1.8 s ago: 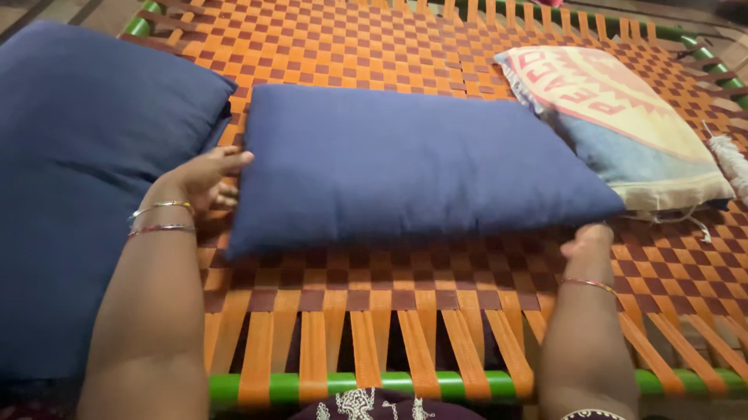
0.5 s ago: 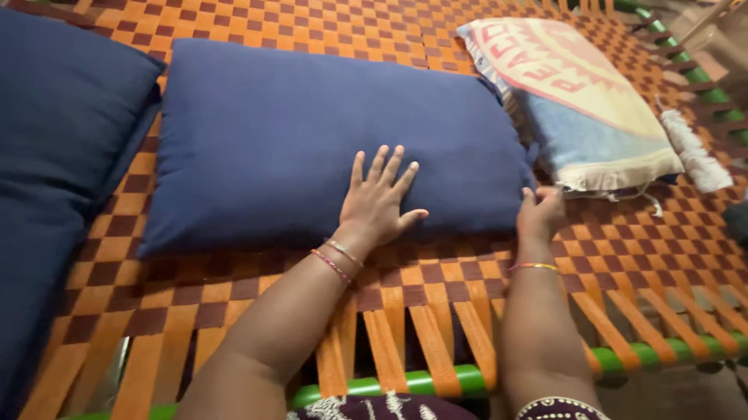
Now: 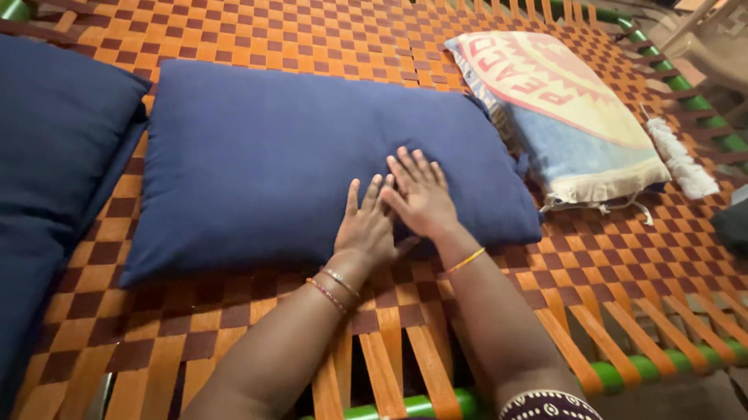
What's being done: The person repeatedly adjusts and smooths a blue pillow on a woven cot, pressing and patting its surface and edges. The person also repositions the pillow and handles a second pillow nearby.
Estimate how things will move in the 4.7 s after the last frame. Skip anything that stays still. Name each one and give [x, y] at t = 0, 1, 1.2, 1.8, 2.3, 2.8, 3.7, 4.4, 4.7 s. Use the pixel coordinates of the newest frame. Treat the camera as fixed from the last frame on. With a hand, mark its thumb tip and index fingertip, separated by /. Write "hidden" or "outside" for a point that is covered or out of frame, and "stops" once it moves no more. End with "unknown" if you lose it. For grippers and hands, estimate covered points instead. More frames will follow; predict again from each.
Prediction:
small blue pillow: [327, 169] [335, 170] [353, 175] [349, 184] [367, 178] [347, 170] [329, 138] [320, 137] [317, 137]
left hand: [413, 236]/[400, 186] [274, 184]/[238, 151] [277, 190]/[256, 162] [249, 175]/[214, 147] [216, 203]/[170, 180] [409, 245]/[420, 202] [422, 204]/[426, 178] stops
right hand: [385, 191]/[392, 157] [422, 210]/[436, 177] [339, 185]/[349, 152] [278, 251]/[270, 205] [376, 264]/[349, 217] [433, 229]/[418, 211] [446, 214]/[434, 186] [497, 223]/[490, 181] [508, 218]/[491, 183]

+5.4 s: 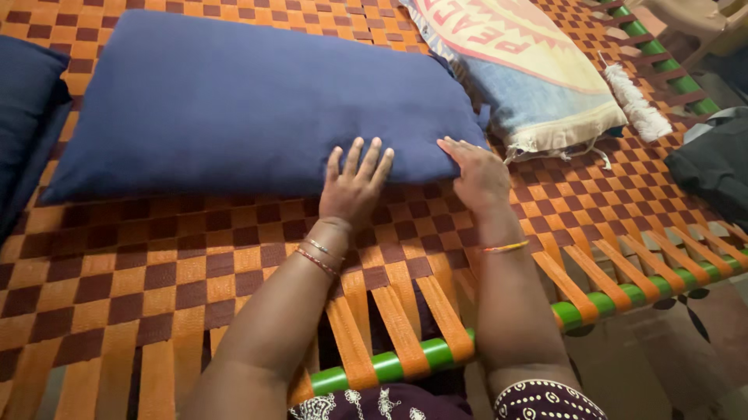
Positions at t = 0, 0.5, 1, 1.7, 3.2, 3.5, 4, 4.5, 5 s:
small blue pillow: [275, 107] [275, 114] [296, 130] [296, 132] [233, 101] [254, 117] [258, 109] [250, 101] [252, 92]
left hand: [376, 174]/[386, 150] [366, 176]/[373, 152] [322, 188]/[325, 166] [206, 191]/[212, 167] [204, 189]/[216, 152] [211, 188]/[220, 161] [241, 203]/[237, 207] [218, 239]/[223, 167] [293, 228]/[297, 204]
right hand: [466, 170]/[438, 139] [412, 176]/[388, 144] [372, 193]/[343, 163] [351, 214]/[329, 162] [295, 221]/[267, 189] [340, 223]/[319, 196] [312, 205]/[289, 177] [317, 214]/[274, 172] [371, 179]/[349, 148]

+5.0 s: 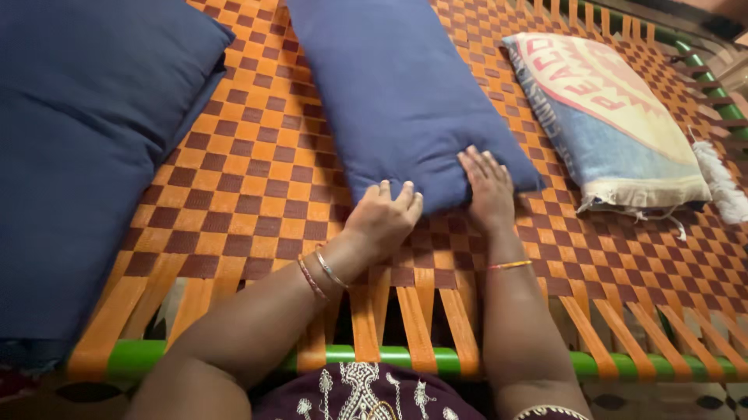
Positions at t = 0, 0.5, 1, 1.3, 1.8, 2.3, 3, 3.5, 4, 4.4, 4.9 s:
small blue pillow: [397, 91] [404, 87] [392, 105] [396, 113] [391, 104] [386, 105] [396, 105] [393, 106] [399, 108] [396, 106] [399, 96]
left hand: [403, 210]/[411, 190] [341, 187]/[349, 145] [300, 165]/[285, 153] [324, 138]/[319, 172] [338, 163]/[324, 193] [365, 180]/[337, 216] [385, 167]/[375, 194] [396, 160]/[378, 196] [405, 155]/[389, 192] [447, 158]/[428, 193] [455, 158]/[435, 186]
right hand: [472, 185]/[460, 154] [402, 196]/[379, 168] [365, 202]/[362, 196] [323, 189]/[335, 210] [323, 202]/[332, 214] [353, 194]/[360, 208] [365, 189]/[372, 192] [390, 188]/[392, 202] [407, 180]/[417, 191] [416, 193]/[417, 205] [446, 178]/[447, 193]

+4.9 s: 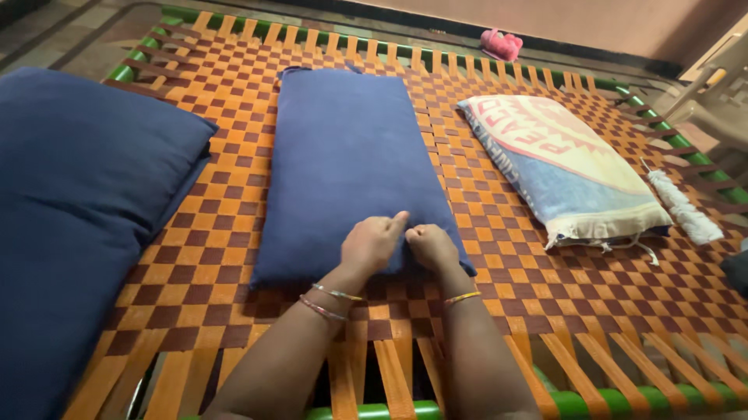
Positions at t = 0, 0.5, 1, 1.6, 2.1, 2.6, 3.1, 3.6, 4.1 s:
small blue pillow: [351, 166] [348, 168] [343, 168] [345, 171] [354, 172] [349, 218] [344, 202] [337, 170] [324, 172]
left hand: [405, 213]/[395, 240] [410, 224]/[400, 244] [440, 219]/[427, 252] [422, 213]/[409, 245] [391, 201]/[379, 237] [340, 229]/[323, 250] [336, 208]/[319, 243] [298, 201]/[292, 234] [296, 212]/[286, 244]
right hand: [409, 231]/[413, 245] [413, 229]/[418, 238] [435, 228]/[433, 244] [424, 226]/[429, 243] [400, 234]/[406, 254] [354, 229]/[357, 235] [383, 212]/[386, 232] [383, 227]/[389, 241] [315, 248]/[328, 252]

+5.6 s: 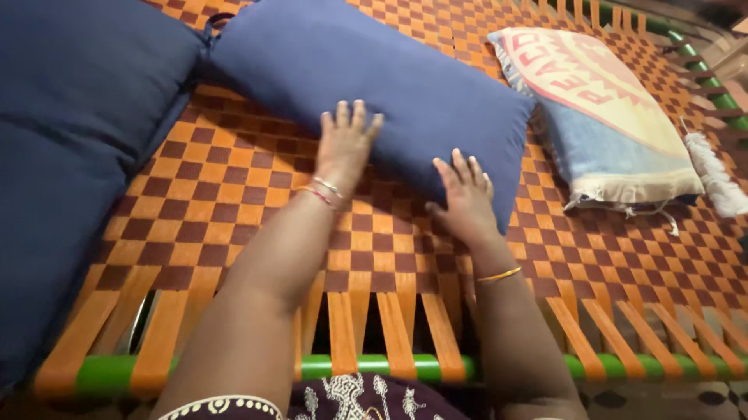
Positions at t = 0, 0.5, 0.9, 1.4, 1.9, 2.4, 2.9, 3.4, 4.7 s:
small blue pillow: [374, 93] [357, 146] [348, 143] [363, 142] [361, 149] [349, 153] [353, 146] [343, 140] [364, 93]
left hand: [364, 136]/[382, 105] [419, 219]/[416, 217] [522, 200]/[488, 212] [494, 161]/[475, 196] [426, 155]/[405, 193] [354, 170]/[333, 195] [279, 155]/[264, 185] [236, 148]/[218, 186] [286, 170]/[263, 156]
right hand: [432, 204]/[440, 161] [542, 180]/[535, 173] [513, 179]/[505, 200] [463, 182]/[465, 196] [419, 189]/[423, 203] [360, 206]/[373, 218] [319, 189]/[339, 204] [271, 202]/[296, 214] [368, 187]/[380, 186]

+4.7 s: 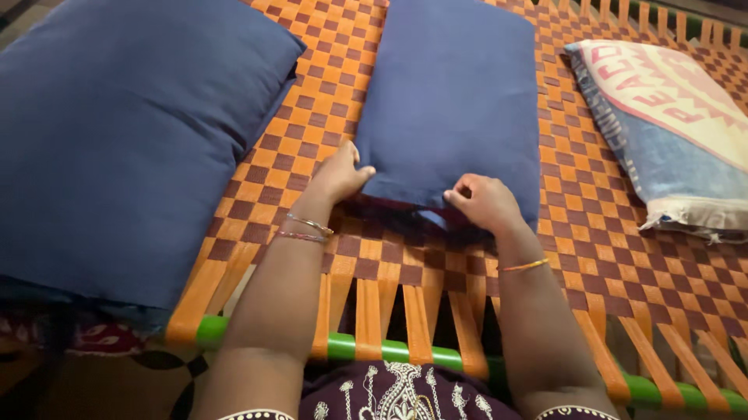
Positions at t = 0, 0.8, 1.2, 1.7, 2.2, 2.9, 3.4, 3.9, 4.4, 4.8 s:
small blue pillow: [453, 105] [446, 110] [446, 107] [441, 108] [441, 110] [452, 107] [449, 111] [459, 110] [461, 101] [426, 146]
left hand: [374, 170]/[355, 156] [385, 164]/[369, 196] [435, 179]/[416, 203] [480, 185]/[455, 201] [526, 189]/[500, 209] [395, 139]/[357, 114] [470, 205]/[453, 179] [398, 135]/[415, 109] [425, 150]/[421, 154] [421, 227]/[421, 227]
right hand: [448, 191]/[458, 191] [389, 205]/[393, 214] [420, 197]/[424, 210] [456, 198]/[461, 216] [494, 194]/[493, 210] [519, 184]/[520, 195] [527, 182]/[551, 176] [493, 209]/[491, 160] [551, 196]/[555, 169] [464, 170]/[456, 169]

